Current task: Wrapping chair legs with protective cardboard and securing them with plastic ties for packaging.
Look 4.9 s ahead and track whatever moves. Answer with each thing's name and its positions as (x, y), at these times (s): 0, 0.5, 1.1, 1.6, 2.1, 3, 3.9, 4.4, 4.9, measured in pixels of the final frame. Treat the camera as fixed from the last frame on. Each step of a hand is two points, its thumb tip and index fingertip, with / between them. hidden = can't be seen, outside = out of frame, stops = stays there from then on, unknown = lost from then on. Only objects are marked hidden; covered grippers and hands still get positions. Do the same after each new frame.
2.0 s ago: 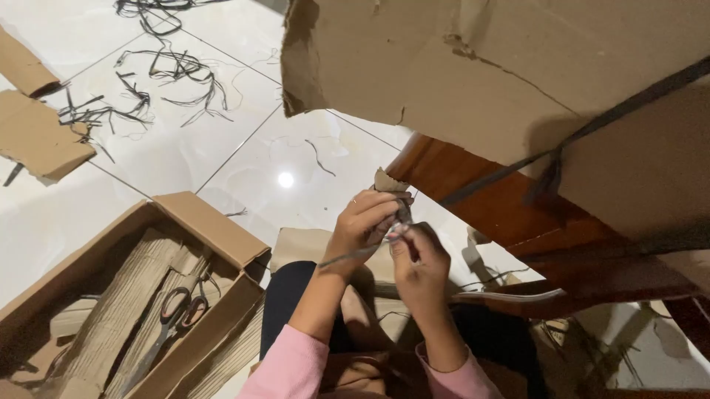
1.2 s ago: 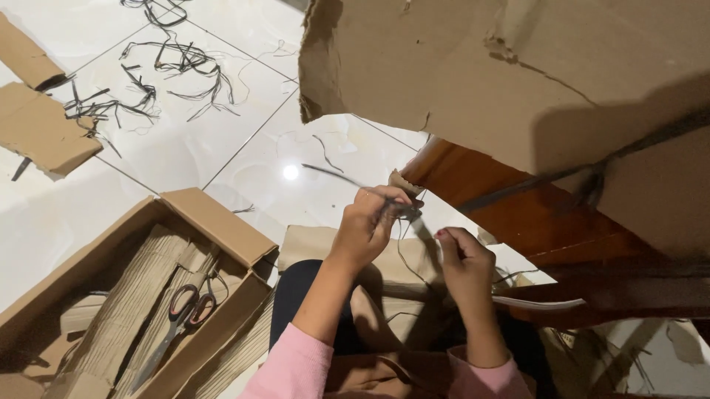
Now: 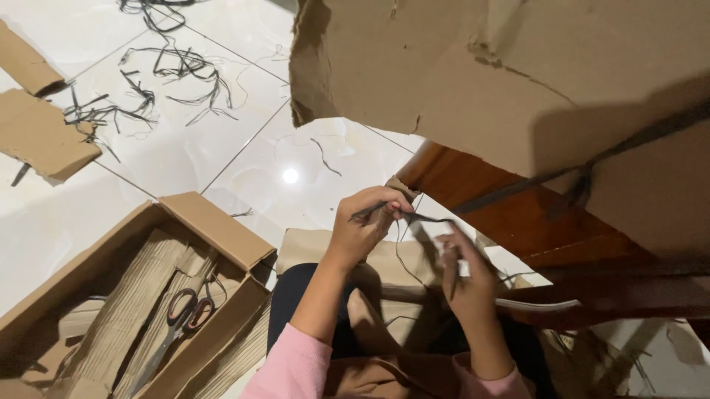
black plastic tie: (410, 216) (402, 214) (400, 210) (397, 207) (397, 202) (391, 203) (388, 195) (401, 206) (399, 192)
left hand: (403, 199)/(409, 212) (402, 206)/(405, 207) (409, 221)/(409, 225) (401, 219)/(402, 225) (385, 206)/(392, 212) (345, 167)/(364, 168) (341, 169)/(359, 170) (359, 161)/(372, 168) (353, 148)/(369, 156)
right hand: (452, 248)/(446, 226) (434, 248)/(434, 229) (409, 214)/(412, 209) (400, 215)/(407, 194) (406, 213)/(406, 206) (413, 216)/(423, 197) (403, 191)/(405, 194) (417, 250)/(421, 241) (437, 200)/(432, 206)

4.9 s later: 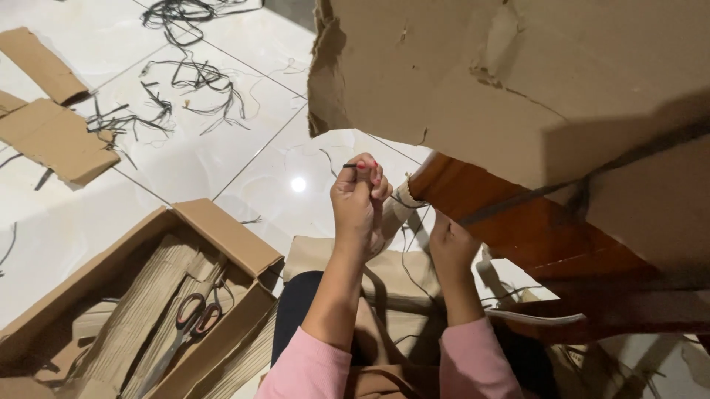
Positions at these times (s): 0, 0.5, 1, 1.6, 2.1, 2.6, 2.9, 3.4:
black plastic tie: (404, 202) (402, 198) (413, 220) (401, 212) (394, 195) (398, 203) (396, 206) (397, 210)
left hand: (359, 158)/(374, 165) (399, 198)/(394, 198) (395, 212)/(396, 211) (399, 213)/(404, 210) (403, 212)/(397, 204) (399, 219)/(380, 198) (397, 220)/(370, 193) (390, 224)/(360, 199)
right hand: (441, 210)/(436, 216) (427, 204)/(420, 203) (446, 289)/(447, 286) (400, 220)/(403, 193) (405, 207)/(404, 205) (407, 215)/(402, 208) (404, 216)/(401, 214) (401, 224)/(399, 221)

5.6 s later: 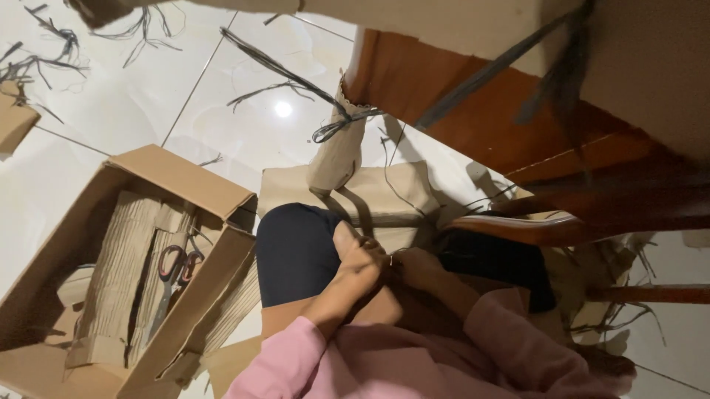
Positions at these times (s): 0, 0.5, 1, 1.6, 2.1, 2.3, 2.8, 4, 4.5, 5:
black plastic tie: hidden hidden hidden (91, 273) (91, 273) (91, 273) (91, 273) (80, 274) (66, 292) (51, 254)
long corrugated cardboard strip: (114, 277) (114, 277) (114, 277) (114, 277) (114, 277) (114, 277) (117, 300) (153, 297) stops
short folded corrugated cardboard piece: (75, 288) (75, 288) (75, 288) (75, 288) (75, 288) (75, 288) (75, 288) (75, 288) (64, 306) (62, 281)
left hand: (379, 255)/(379, 251) (381, 256)/(384, 259) (285, 280)/(282, 280) (267, 290)/(261, 283) (301, 284)/(292, 277) (302, 283)/(296, 279) (284, 291)/(281, 279) (278, 265)/(278, 275) unknown
right hand: (398, 270)/(393, 265) (397, 262)/(401, 263) (357, 264)/(346, 263) (228, 287)/(213, 294) (198, 253)/(194, 249) (201, 244)/(204, 235) (125, 277)/(109, 270) (109, 300)/(93, 261) (98, 284)/(97, 280) (93, 269)/(87, 265)

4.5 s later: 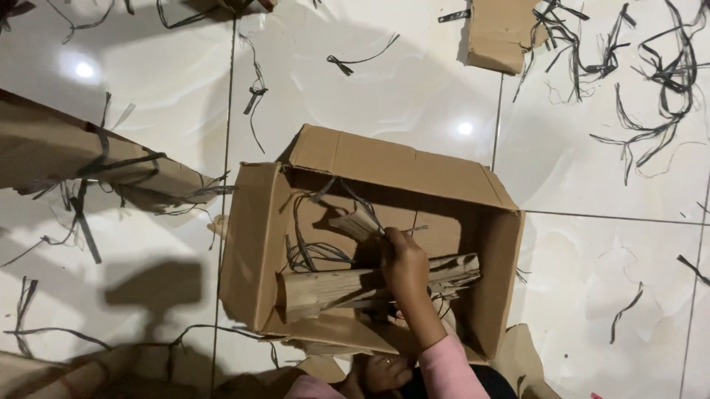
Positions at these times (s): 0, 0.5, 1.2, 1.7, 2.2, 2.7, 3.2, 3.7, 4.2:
black plastic tie: (362, 205) (437, 255) outside outside outside outside outside outside outside
short folded corrugated cardboard piece: (355, 223) (419, 284) stops
right hand: (380, 239)/(384, 237) (435, 308)/(440, 305) outside outside outside outside outside outside outside

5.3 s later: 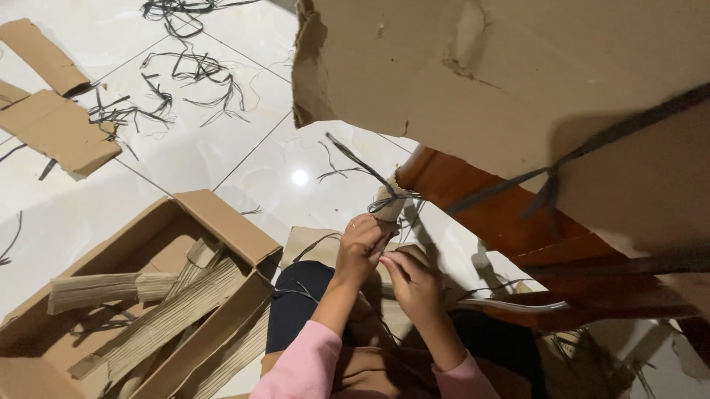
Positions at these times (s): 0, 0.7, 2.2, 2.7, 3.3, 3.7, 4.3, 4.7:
black plastic tie: (384, 246) (388, 233) (377, 229) (379, 219) (389, 221) (390, 224) (396, 231) (383, 225)
left hand: (393, 228)/(390, 233) (390, 233)/(387, 242) (355, 217)/(368, 229) (333, 202)/(338, 212) (381, 227)/(373, 223) (378, 229)/(379, 225) (388, 228)/(383, 221) (384, 228)/(383, 219)
right hand: (380, 257)/(382, 257) (397, 233)/(397, 224) (408, 241)/(396, 250) (396, 219)/(391, 218) (410, 221)/(400, 228) (395, 233)/(393, 229) (384, 240)/(383, 238) (383, 226)/(391, 216)

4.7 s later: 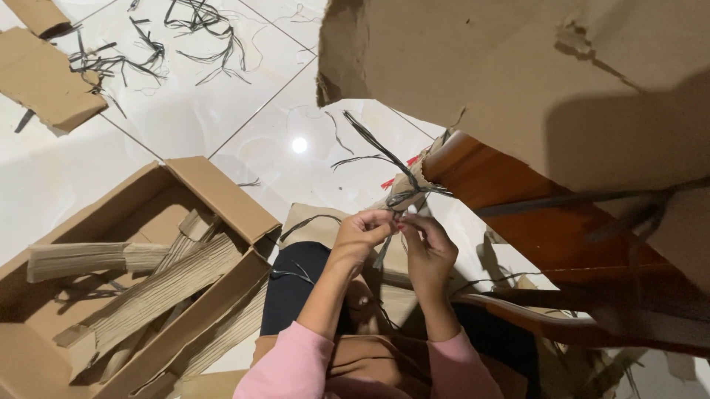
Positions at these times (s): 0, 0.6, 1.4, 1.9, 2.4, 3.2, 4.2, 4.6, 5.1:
black plastic tie: (397, 222) (396, 214) (391, 213) (395, 214) (400, 211) (393, 207) (399, 222) (397, 221) (390, 216)
left hand: (397, 225)/(395, 214) (392, 225)/(391, 212) (394, 223)/(391, 214) (390, 226)/(388, 218) (392, 221)/(386, 209) (370, 206)/(361, 190) (381, 294)/(380, 277) (357, 214)/(372, 209) (344, 209)/(353, 202)
right hand: (398, 224)/(408, 215) (397, 215)/(404, 211) (402, 213)/(389, 207) (391, 226)/(394, 216) (399, 222)/(394, 218) (419, 209)/(419, 205) (438, 244)/(432, 245) (407, 217)/(403, 211) (410, 219)/(402, 221)

